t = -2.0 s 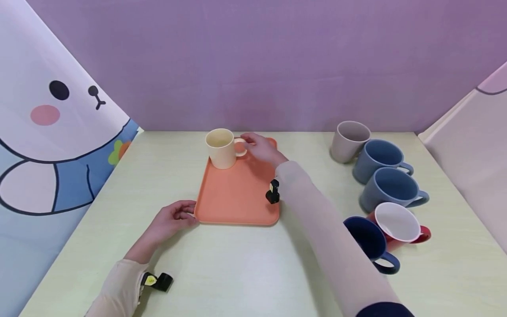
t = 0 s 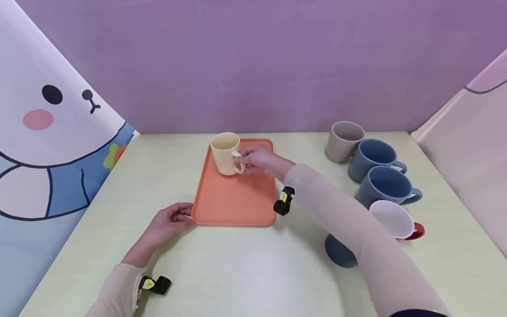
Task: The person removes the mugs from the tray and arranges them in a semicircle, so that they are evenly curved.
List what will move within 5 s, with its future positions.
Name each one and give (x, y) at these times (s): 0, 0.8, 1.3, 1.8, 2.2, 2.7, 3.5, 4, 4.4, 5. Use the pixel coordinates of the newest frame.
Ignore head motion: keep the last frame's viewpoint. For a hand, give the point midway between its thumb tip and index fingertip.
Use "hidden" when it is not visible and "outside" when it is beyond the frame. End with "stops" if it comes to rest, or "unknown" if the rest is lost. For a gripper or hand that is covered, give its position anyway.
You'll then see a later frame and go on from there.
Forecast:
cream mug: hidden (247, 157) (263, 169) (280, 174) (289, 180) (291, 196) (289, 217) (295, 227) (301, 233) (309, 238)

